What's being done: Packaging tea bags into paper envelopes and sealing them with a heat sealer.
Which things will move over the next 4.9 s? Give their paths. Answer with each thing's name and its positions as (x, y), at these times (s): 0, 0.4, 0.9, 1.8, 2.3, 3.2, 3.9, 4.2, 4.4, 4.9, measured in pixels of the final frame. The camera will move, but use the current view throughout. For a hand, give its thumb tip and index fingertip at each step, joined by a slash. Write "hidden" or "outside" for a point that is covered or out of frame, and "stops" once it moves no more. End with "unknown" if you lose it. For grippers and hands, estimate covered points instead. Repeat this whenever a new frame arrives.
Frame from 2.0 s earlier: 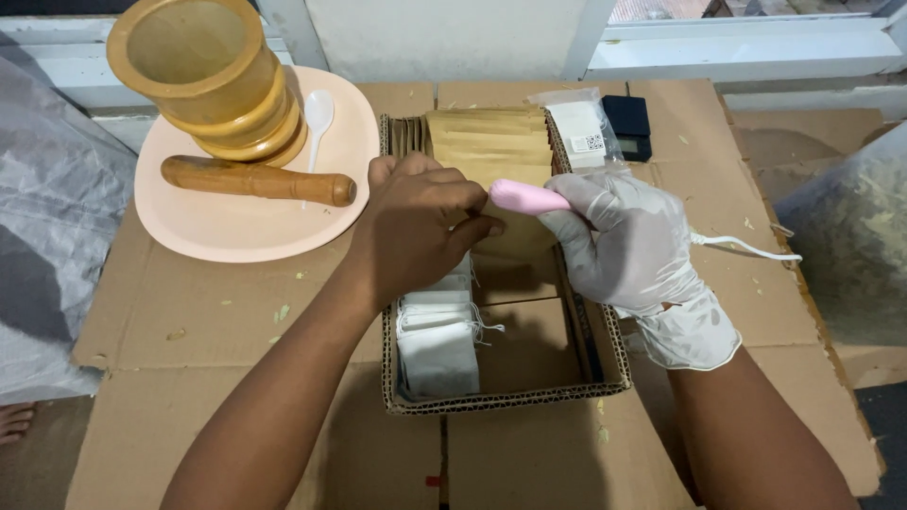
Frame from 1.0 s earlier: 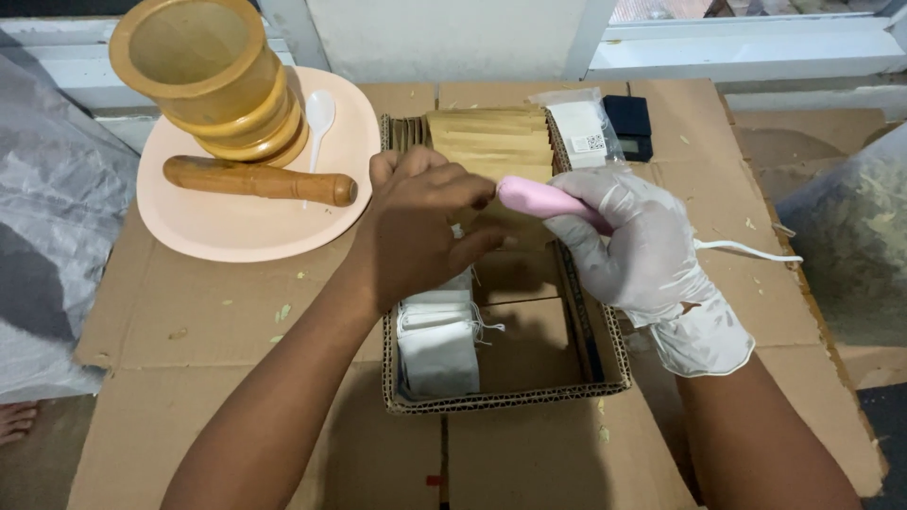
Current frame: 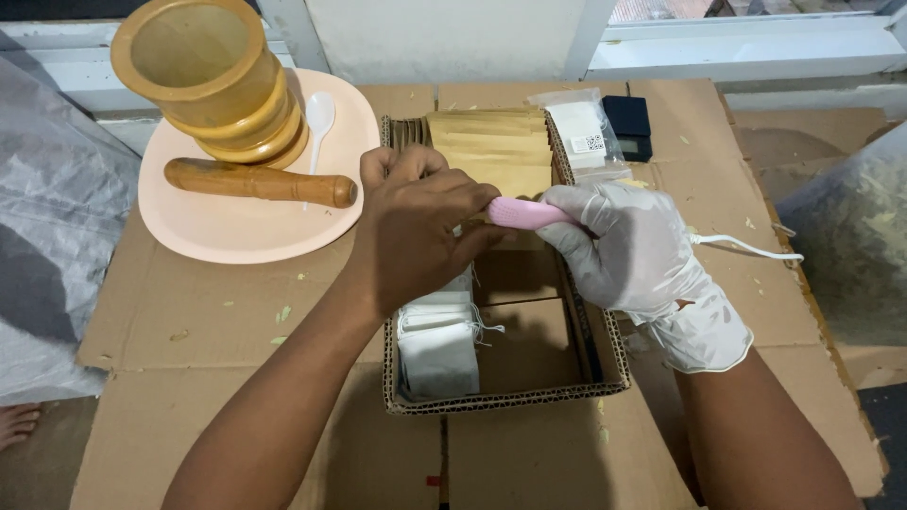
pink heat sealer: (556, 218) (559, 211) (554, 220) (563, 207) (562, 206) (565, 205) (543, 199) stops
kraft paper envelope: (517, 238) (522, 247) (529, 261) (529, 241) (526, 230) (527, 227) (516, 227) (517, 230) stops
left hand: (515, 231)/(497, 212) (516, 239)/(501, 183) (542, 236)/(540, 183) (525, 245)/(499, 186) (508, 226)/(482, 228) (499, 215)/(476, 216) (489, 215)/(469, 218) (483, 218)/(466, 222) (484, 219)/(465, 225) (488, 229)/(464, 230)
right hand: (544, 216)/(552, 226) (547, 212)/(542, 201) (540, 218)/(519, 213) (551, 205)/(517, 191) (558, 205)/(521, 189) (565, 201)/(521, 190) (536, 209)/(546, 196) (539, 207)/(549, 206) (540, 210)/(552, 209) (536, 217)/(555, 210)

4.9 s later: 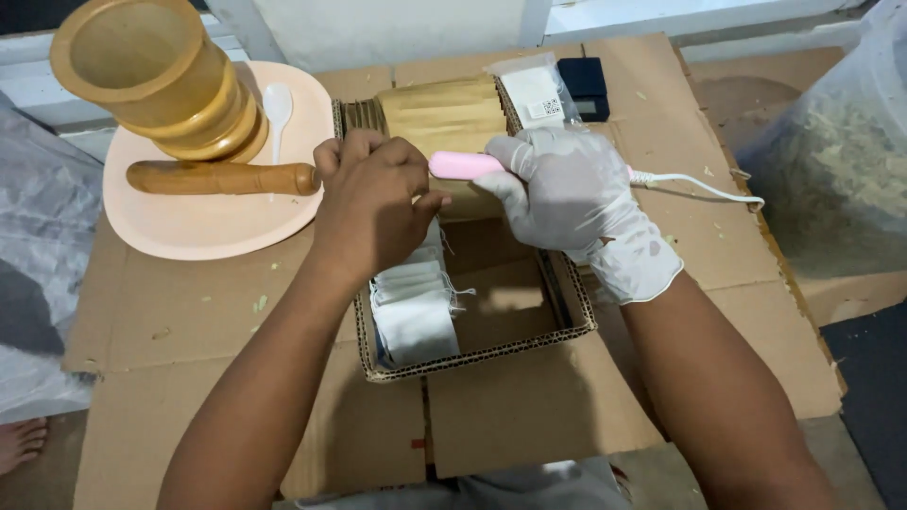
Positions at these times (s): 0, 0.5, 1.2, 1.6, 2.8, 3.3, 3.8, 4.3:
pink heat sealer: (490, 167) (490, 166) (491, 166) (491, 166) (491, 166) (490, 166) (513, 143) (514, 149)
left hand: (444, 198)/(422, 202) (445, 198)/(423, 201) (445, 197)/(422, 204) (443, 196)/(422, 204) (445, 198)/(423, 203) (446, 199)/(423, 201) (455, 202)/(437, 192) (451, 216)/(438, 211)
right hand: (481, 178)/(502, 171) (478, 179)/(495, 165) (480, 177)/(495, 163) (477, 177)/(495, 166) (477, 179)/(495, 173) (478, 176)/(496, 167) (510, 157)/(519, 145) (507, 161)/(522, 148)

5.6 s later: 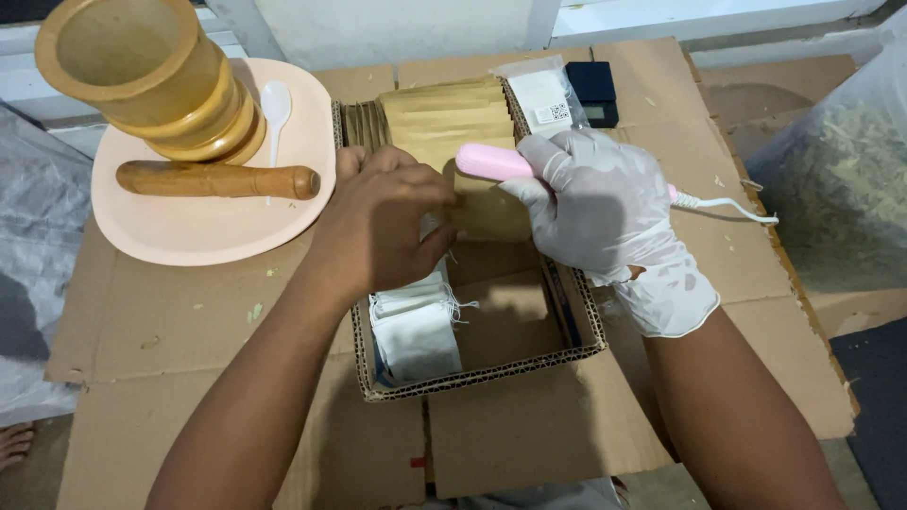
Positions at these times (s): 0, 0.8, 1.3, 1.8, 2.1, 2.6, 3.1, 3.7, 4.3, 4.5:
pink heat sealer: (519, 166) (521, 174) (524, 174) (528, 174) (551, 141) (555, 137) (544, 165) (545, 174) (559, 185) (606, 183)
kraft paper envelope: (490, 207) (494, 211) (494, 204) (495, 208) (490, 194) (471, 181) (475, 170) stops
left hand: (451, 230)/(447, 219) (459, 235)/(446, 228) (458, 235)/(448, 221) (462, 242)/(462, 213) (460, 239)/(457, 208) (452, 217)/(437, 196) (473, 225)/(456, 113) (502, 208)/(498, 115) (511, 214)/(508, 131) (550, 225)/(558, 118)
right hand: (518, 184)/(533, 168) (517, 188)/(522, 168) (522, 189)/(526, 174) (521, 195)/(526, 154) (533, 166)/(558, 108) (540, 159)/(559, 100) (519, 200)/(537, 117) (530, 209)/(531, 125) (562, 217)/(553, 142) (621, 210)/(596, 143)

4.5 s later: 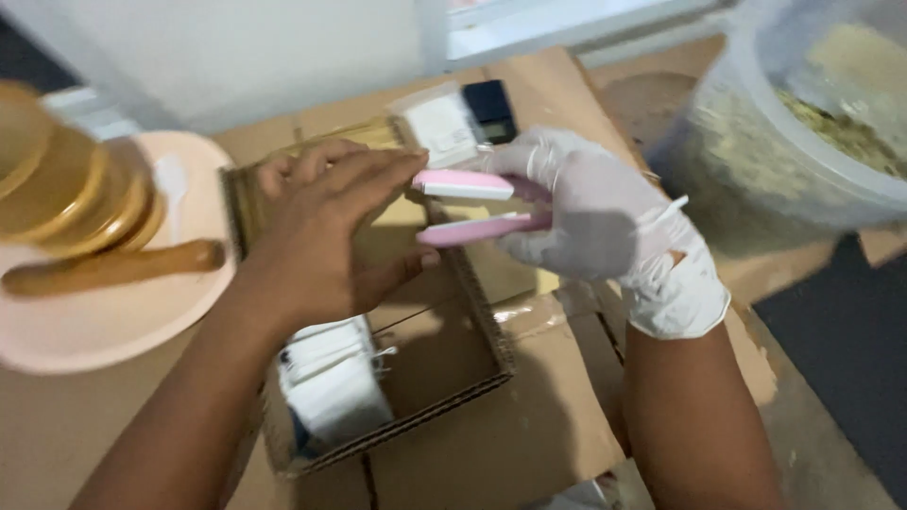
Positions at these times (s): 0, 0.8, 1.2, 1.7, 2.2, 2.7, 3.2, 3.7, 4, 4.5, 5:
pink heat sealer: (503, 207) (565, 169) (567, 184) (608, 208) stops
kraft paper envelope: (390, 234) (390, 234) (390, 234) (390, 234) (372, 220) (370, 223) (368, 228) (349, 202) (361, 209) (363, 219) (351, 223)
left hand: (438, 268)/(428, 161) (566, 188)/(580, 141) (550, 192)/(562, 148) (376, 212)/(372, 143) (355, 235)/(319, 183) (346, 232)/(321, 180) (321, 227)/(315, 188) (325, 236)/(301, 172) (325, 229)/(320, 203) (302, 217)/(351, 184) (301, 214)/(340, 169)
right hand: (512, 237)/(474, 176) (562, 191)/(580, 175) (572, 155)/(590, 133) (470, 168)/(479, 140) (406, 246)/(384, 193) (405, 233)/(385, 183) (410, 236)/(374, 178) (356, 180)/(364, 153) (381, 193)/(388, 164) (354, 221)/(322, 153) (371, 234)/(356, 167)

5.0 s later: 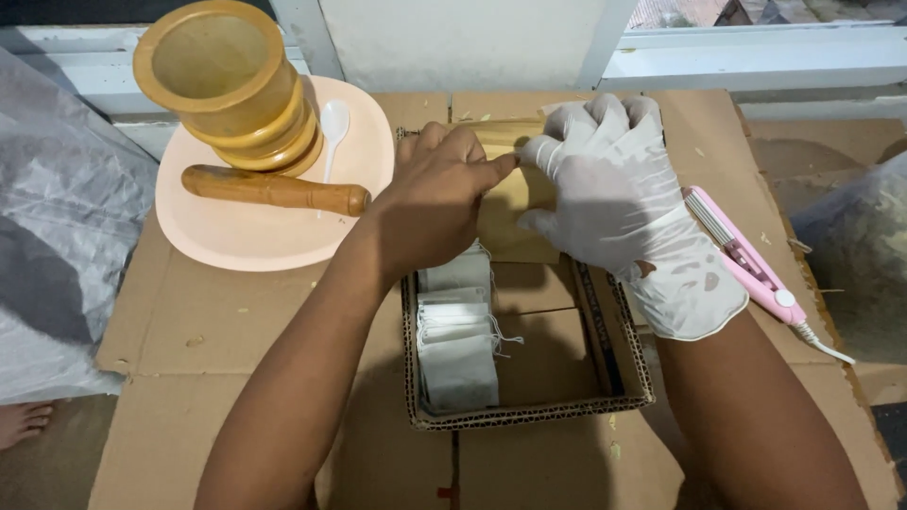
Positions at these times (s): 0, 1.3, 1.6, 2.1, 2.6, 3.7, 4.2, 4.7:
kraft paper envelope: (510, 210) (506, 209) (508, 216) (502, 212) (505, 219) (477, 218) stops
left hand: (474, 190)/(516, 157) (479, 208)/(475, 207) (472, 217)/(476, 200) (472, 208)/(475, 203) (476, 213)/(469, 203) (540, 270)/(555, 203) (457, 250)/(460, 262) (419, 253)/(442, 259)
right hand: (524, 225)/(534, 159) (544, 216)/(546, 188) (532, 235)/(548, 196) (537, 228)/(544, 189) (529, 246)/(553, 196) (570, 226)/(577, 194) (541, 240)/(538, 223) (512, 277)/(521, 268)

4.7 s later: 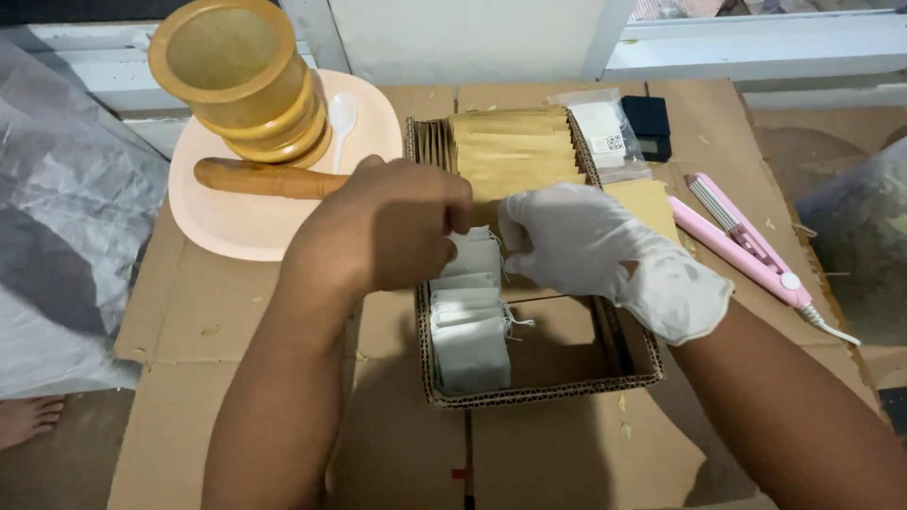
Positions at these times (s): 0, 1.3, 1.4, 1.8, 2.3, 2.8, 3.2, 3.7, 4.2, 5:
white tea bag: (476, 246) (476, 243) (479, 244) (480, 244) (479, 239) (522, 203) (541, 215) (525, 217) stops
left hand: (432, 238)/(454, 244) (444, 225)/(445, 238) (441, 224)/(443, 247) (437, 227)/(449, 250) (440, 229)/(453, 244) (486, 194)/(495, 184) (512, 197)/(514, 208) (501, 201)/(504, 206) (494, 206)/(487, 210) (501, 195)/(491, 191)
right hand: (521, 263)/(530, 254) (493, 252)/(490, 238) (494, 254)/(492, 234) (495, 266)/(484, 236) (480, 243)/(474, 223) (539, 209)/(538, 200) (569, 217)/(562, 213) (557, 204)/(552, 200) (554, 202)/(549, 201) (551, 197)/(552, 186)

